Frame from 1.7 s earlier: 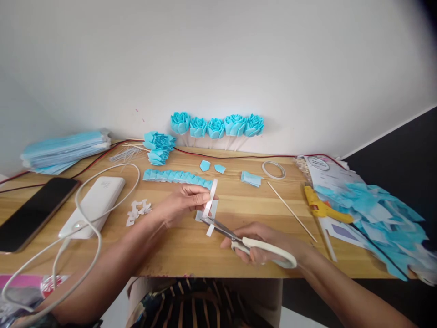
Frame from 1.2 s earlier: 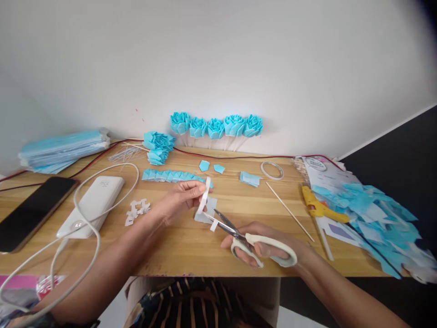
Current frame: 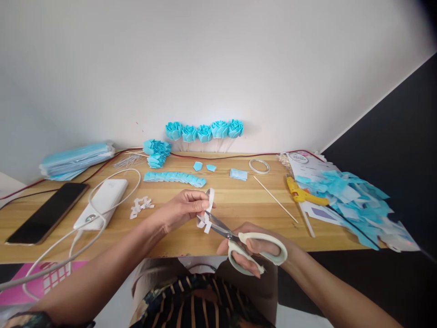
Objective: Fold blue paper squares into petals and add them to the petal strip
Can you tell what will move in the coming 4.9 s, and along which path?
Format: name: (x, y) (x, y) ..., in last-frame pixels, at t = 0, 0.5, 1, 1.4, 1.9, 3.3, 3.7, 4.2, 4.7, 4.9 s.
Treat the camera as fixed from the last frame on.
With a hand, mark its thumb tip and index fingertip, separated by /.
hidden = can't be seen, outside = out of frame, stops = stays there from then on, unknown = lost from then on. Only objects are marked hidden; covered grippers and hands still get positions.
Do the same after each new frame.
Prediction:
white-handled scissors: (240, 242) (255, 210) (260, 197) (256, 193) (256, 193) (273, 193) (264, 210) (243, 220) (233, 230) (249, 218)
thin roll of white tape: (210, 203) (186, 196) (204, 192) (207, 196) (210, 191) (228, 202) (234, 204) stops
short white tape strip: (208, 227) hidden hidden hidden hidden hidden (240, 187) (217, 204) (206, 215) (225, 198)
left hand: (210, 204)/(211, 209) (190, 189)/(191, 196) (208, 180)/(206, 190) (212, 182)/(210, 191) (213, 192)/(218, 190) (235, 214)/(238, 214) (228, 188)/(231, 192) (217, 193)/(217, 196) (200, 174)/(200, 180) (193, 172)/(193, 178)
right hand: (249, 242)/(218, 254) (254, 220)/(246, 201) (260, 199)/(254, 189) (218, 196)/(212, 193) (219, 187)/(216, 190) (270, 198)/(269, 189) (273, 210)/(255, 218) (256, 223)/(235, 218) (239, 229)/(230, 229) (257, 221)/(243, 220)

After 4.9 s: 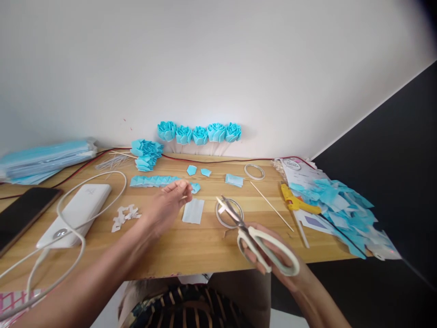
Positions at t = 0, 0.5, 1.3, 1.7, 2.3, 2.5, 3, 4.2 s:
white-handled scissors: (249, 236) (250, 226) (268, 208) (259, 211) stops
short white tape strip: (221, 210) (223, 198) (250, 194) hidden hidden hidden hidden hidden
left hand: (187, 180)/(187, 187) (189, 190)/(191, 194) (193, 200)/(202, 198) (198, 211)/(209, 204) (188, 215)/(198, 200) (188, 217)/(198, 202) (190, 219)/(197, 212) (202, 247)/(220, 256)
right hand: (258, 238)/(240, 235) (258, 225)/(242, 230) (281, 200)/(272, 203) (221, 206)/(213, 202) (223, 193)/(220, 199) (224, 186)/(222, 197) (220, 189)/(213, 199) (140, 205)/(134, 210)

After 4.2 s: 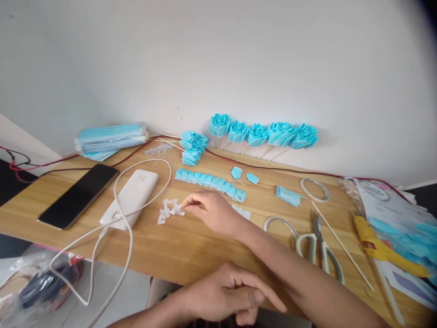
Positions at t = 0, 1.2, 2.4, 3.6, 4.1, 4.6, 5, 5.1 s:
left hand: (267, 291)/(287, 309) (186, 257)/(199, 247) (169, 211)/(179, 213) (177, 204)/(182, 208) (170, 204)/(177, 200) (160, 212)/(168, 208) (168, 222)/(175, 215) (169, 222)/(177, 216)
right hand: (188, 207)/(183, 211) (189, 204)/(180, 209) (197, 202)/(183, 195) (192, 215)/(186, 198) (187, 209)/(180, 199) (187, 205)/(177, 200) (191, 208)/(179, 195) (192, 209)/(180, 195)

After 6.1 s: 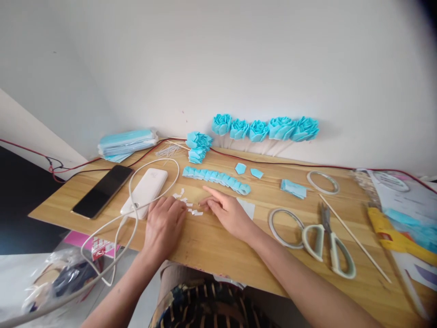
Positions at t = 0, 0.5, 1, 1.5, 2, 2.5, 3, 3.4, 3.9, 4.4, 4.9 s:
left hand: (183, 208)/(184, 212) (190, 219)/(197, 217) (191, 216)/(197, 214) (193, 216)/(200, 214) (193, 215)/(199, 213) (193, 216)/(199, 212) (193, 221)/(198, 213) (192, 222)/(197, 214) (187, 232)/(193, 228) (198, 208)/(199, 208) (179, 198)/(180, 204)
right hand: (210, 202)/(201, 187) (212, 219)/(198, 197) (213, 218)/(199, 194) (213, 221)/(198, 198) (216, 212)/(202, 201) (208, 216)/(201, 213) (213, 214)/(196, 211) (211, 214)/(197, 214) (216, 215)/(202, 209) (214, 218)/(205, 212) (221, 207)/(222, 207)

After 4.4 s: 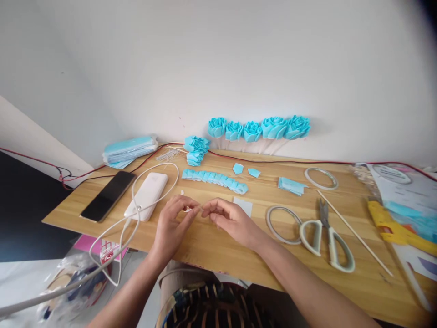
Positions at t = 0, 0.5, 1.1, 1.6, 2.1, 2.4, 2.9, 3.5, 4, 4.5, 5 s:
small white tape piece: hidden hidden hidden hidden hidden hidden (209, 207) (215, 208) (209, 204) (212, 206) (217, 209)
left hand: (196, 208)/(197, 208) (179, 199)/(180, 205) (177, 198)/(179, 202) (173, 229)/(179, 223) (183, 211)/(184, 215) (186, 209)/(186, 215) (204, 209)/(207, 214) (211, 214)/(216, 212) (210, 210)/(214, 210) (210, 211)/(212, 214) (216, 214)/(217, 223)
right hand: (211, 217)/(203, 211) (216, 205)/(217, 206) (210, 209)/(211, 216) (209, 210)/(195, 206) (205, 211)/(194, 200) (212, 213)/(201, 202) (214, 213)/(208, 208) (220, 208)/(210, 206) (221, 215)/(206, 203) (228, 203)/(215, 197) (223, 209)/(216, 194)

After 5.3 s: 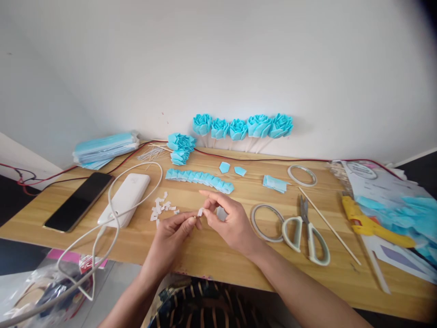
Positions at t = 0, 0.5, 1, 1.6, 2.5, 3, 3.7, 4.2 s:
left hand: (196, 219)/(202, 223) (198, 216)/(200, 222) (198, 219)/(200, 224) (194, 218)/(199, 221) (189, 216)/(197, 214) (187, 213)/(187, 219) (163, 201)/(161, 202) (212, 222)/(219, 214)
right hand: (207, 211)/(199, 194) (206, 212)/(196, 196) (204, 212)/(198, 199) (199, 217)/(200, 220) (205, 216)/(205, 221) (208, 214)/(201, 218) (292, 249)/(285, 244) (317, 264)/(308, 241)

